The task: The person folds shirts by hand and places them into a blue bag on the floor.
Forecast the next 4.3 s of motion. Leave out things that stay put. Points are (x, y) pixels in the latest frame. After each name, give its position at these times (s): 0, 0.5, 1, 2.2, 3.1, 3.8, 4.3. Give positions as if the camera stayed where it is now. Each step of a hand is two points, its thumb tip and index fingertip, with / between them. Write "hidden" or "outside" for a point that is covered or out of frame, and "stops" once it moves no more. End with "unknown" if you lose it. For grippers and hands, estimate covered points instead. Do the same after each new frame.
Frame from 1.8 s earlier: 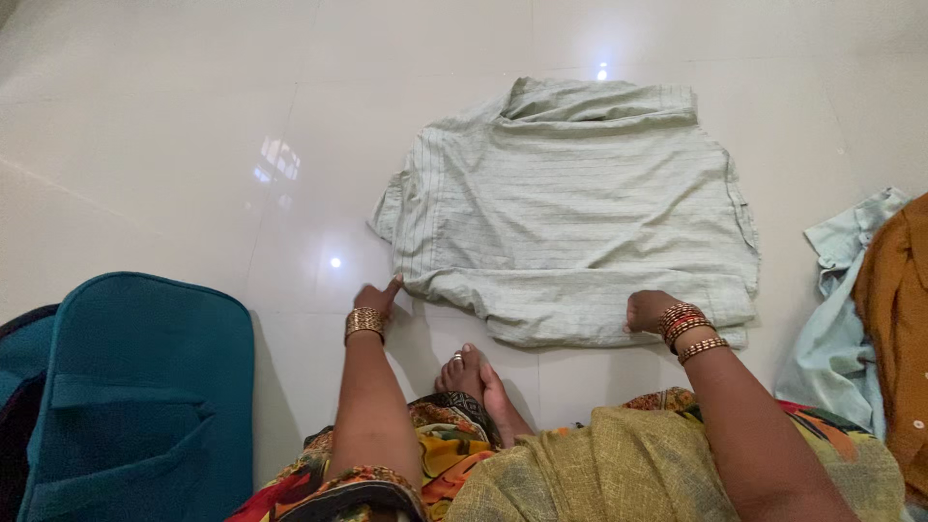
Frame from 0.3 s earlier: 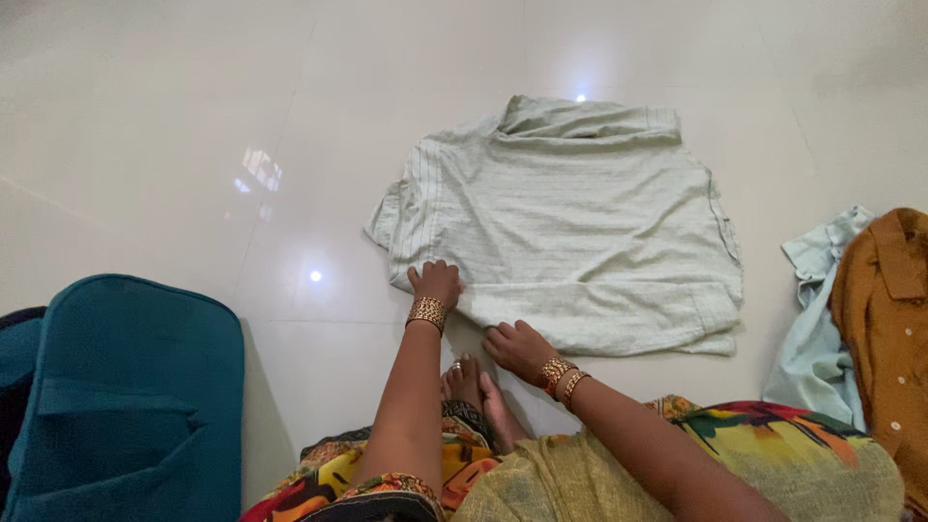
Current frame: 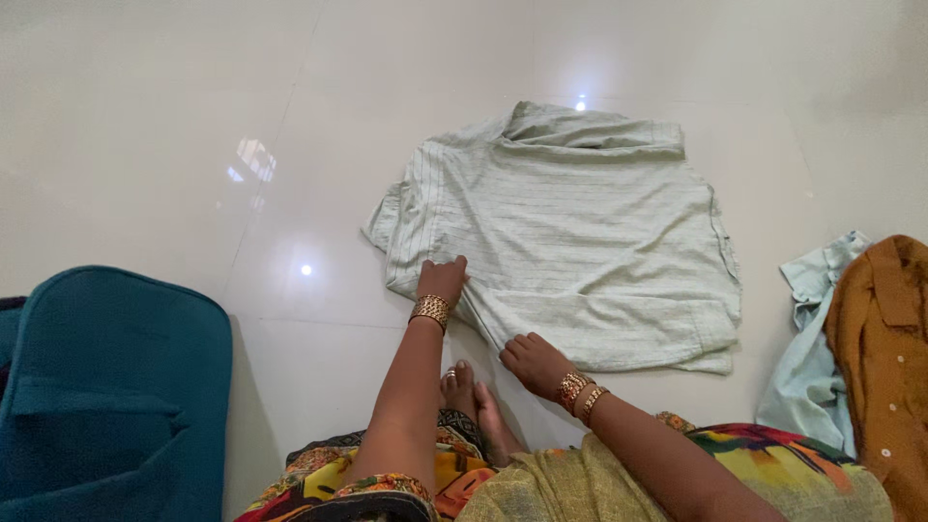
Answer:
pale green striped shirt: (563, 238) (570, 232) (570, 244) (558, 250) (559, 255) (548, 260) (544, 263)
left hand: (467, 274)/(460, 270) (466, 294)/(447, 283) (430, 311)/(419, 304) (471, 309)/(464, 283) (437, 234)/(408, 214) (449, 210)/(427, 189) (454, 212)/(431, 193)
right hand: (516, 364)/(510, 356) (549, 321)/(550, 301) (604, 313)/(612, 284) (684, 308)/(715, 298) (660, 258)/(695, 248) (696, 233)/(717, 228) (640, 170)/(664, 167)

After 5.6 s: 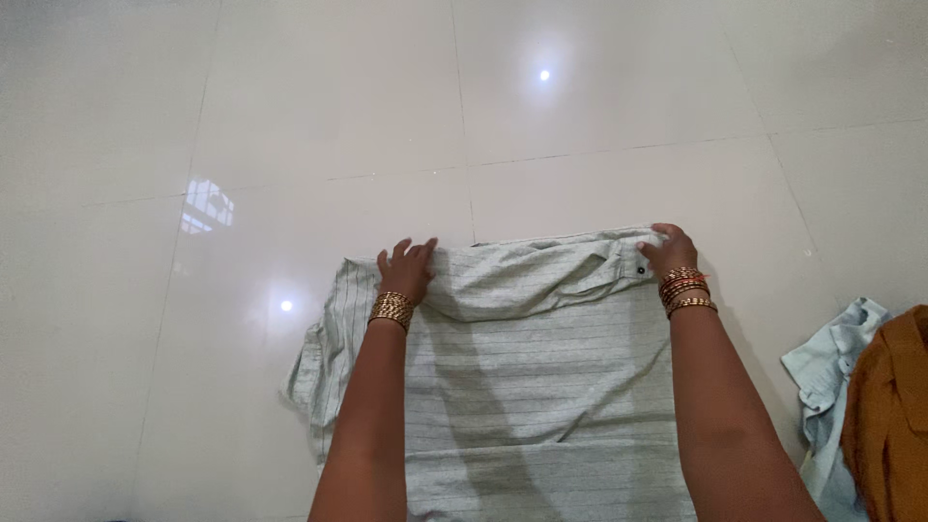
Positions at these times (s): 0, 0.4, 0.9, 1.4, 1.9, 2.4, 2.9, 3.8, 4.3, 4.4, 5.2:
pale green striped shirt: (522, 384) (528, 374) (525, 377) (523, 377) (519, 368) (531, 372) (538, 378) (521, 361) (525, 373) (518, 372) (516, 363)
left hand: (430, 274)/(434, 241) (412, 229)/(417, 228) (433, 309)/(434, 306) (428, 295)/(426, 295) (470, 280)/(461, 246) (470, 280)/(457, 245) (460, 276)/(448, 241) (436, 261)/(422, 232) (429, 325)/(404, 289) (421, 338)/(393, 304) (490, 387)/(476, 348)
right hand: (639, 245)/(654, 231) (674, 205)/(678, 183) (709, 286)/(699, 275) (643, 278)/(630, 271) (528, 274)/(529, 243) (666, 269)/(665, 257) (676, 234)/(688, 222) (651, 248)/(668, 220) (559, 320)/(571, 280) (574, 335)/(591, 296) (513, 390)/(521, 349)

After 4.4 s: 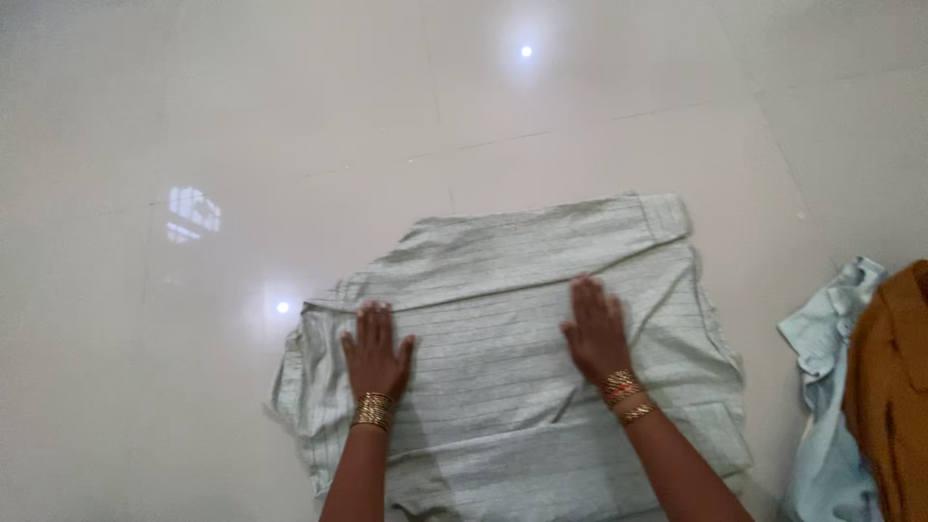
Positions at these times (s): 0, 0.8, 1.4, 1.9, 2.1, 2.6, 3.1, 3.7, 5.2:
pale green striped shirt: (510, 362) (507, 353) (509, 358) (526, 342) (535, 348) (533, 357) (531, 356) (513, 365) (509, 316)
left hand: (412, 334)/(383, 302) (483, 379)/(467, 340) (337, 415)/(308, 391) (375, 407)/(344, 383) (281, 403)/(252, 399) (273, 346)/(270, 356) (310, 331)/(304, 326) (320, 357)/(289, 341) (417, 451)/(412, 460)
right hand: (564, 322)/(578, 283) (505, 380)/(512, 339) (679, 374)/(711, 346) (590, 397)/(602, 355) (600, 398)/(614, 357) (602, 404)/(616, 364) (601, 403)/(614, 362) (594, 404)/(610, 361) (712, 436)/(711, 443)

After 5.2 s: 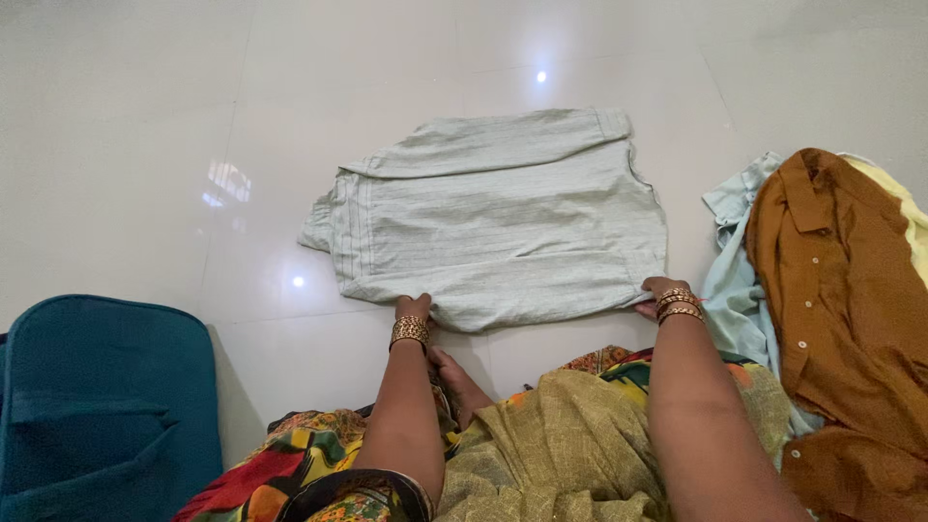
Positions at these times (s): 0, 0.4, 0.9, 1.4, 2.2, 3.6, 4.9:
left hand: (428, 297)/(424, 307) (422, 305)/(421, 316) (415, 273)/(410, 276) (401, 218)/(399, 222) (453, 239)/(449, 229) (463, 248)/(454, 221) (345, 260)/(323, 241)
right hand: (644, 283)/(645, 292) (649, 288)/(654, 293) (655, 247)/(656, 248) (657, 218)/(664, 215) (622, 227)/(623, 222) (567, 234)/(588, 207) (500, 239)/(505, 213)

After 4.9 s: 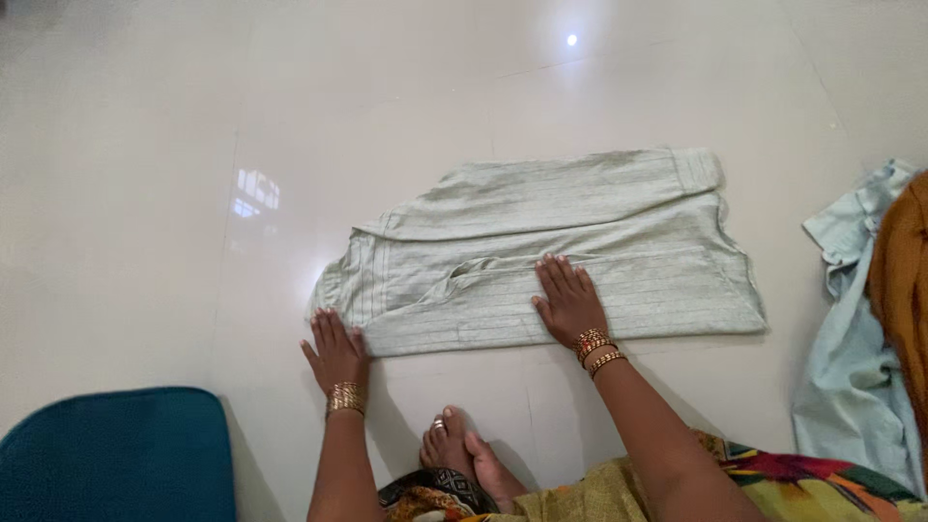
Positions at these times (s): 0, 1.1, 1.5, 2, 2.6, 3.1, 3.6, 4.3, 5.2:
pale green striped shirt: (544, 261) (540, 264) (520, 263) (524, 266) (526, 284) (514, 303) (520, 305) (531, 308) (538, 310)
left hand: (357, 327)/(332, 307) (387, 280)/(375, 269) (426, 196)/(417, 182) (443, 206)/(435, 195) (434, 285)/(434, 286) (435, 307)/(437, 302) (438, 332)/(443, 323) (510, 307)/(507, 283) (507, 311)/(490, 279)
right hand: (535, 297)/(540, 262) (539, 286)/(544, 256) (647, 185)/(646, 150) (639, 189)/(638, 170) (688, 265)/(680, 257) (695, 296)/(684, 294) (714, 318)/(700, 303) (617, 306)/(617, 276) (561, 320)/(558, 284)

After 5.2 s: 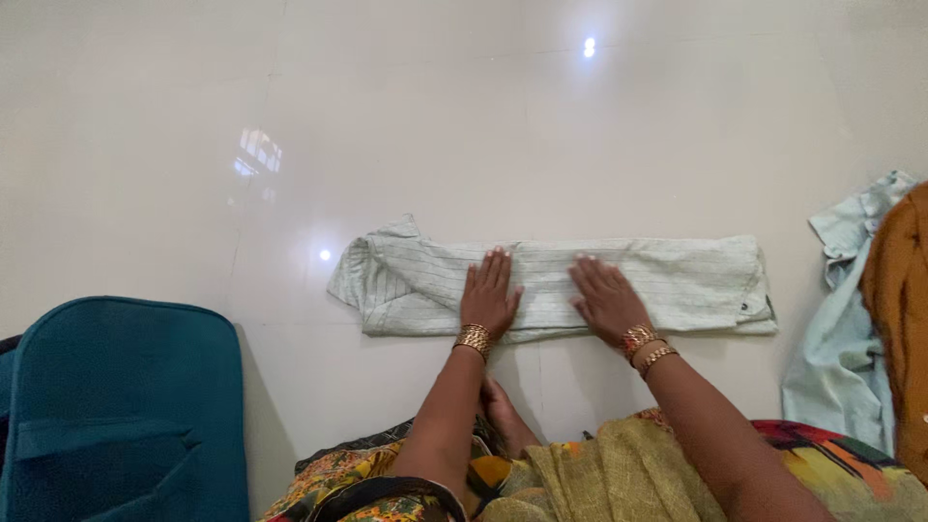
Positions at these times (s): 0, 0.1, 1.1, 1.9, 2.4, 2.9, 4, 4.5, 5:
pale green striped shirt: (551, 287) (555, 293) (539, 298) (533, 295) (544, 291) (537, 295) (535, 300) (526, 301) (534, 301)
left hand: (520, 286)/(507, 254) (507, 283)/(490, 251) (525, 290)/(514, 259) (530, 291)/(522, 258) (530, 292)/(523, 257) (528, 294)/(519, 260) (692, 340)/(649, 279) (690, 285)/(660, 256) (664, 279)/(647, 256)
right hand: (571, 300)/(572, 267) (563, 298)/(564, 263) (544, 302)/(547, 268) (746, 286)/(785, 276) (557, 282)/(565, 253) (773, 304)/(789, 303) (688, 302)/(733, 305) (685, 304)/(705, 305) (693, 293)/(713, 275)

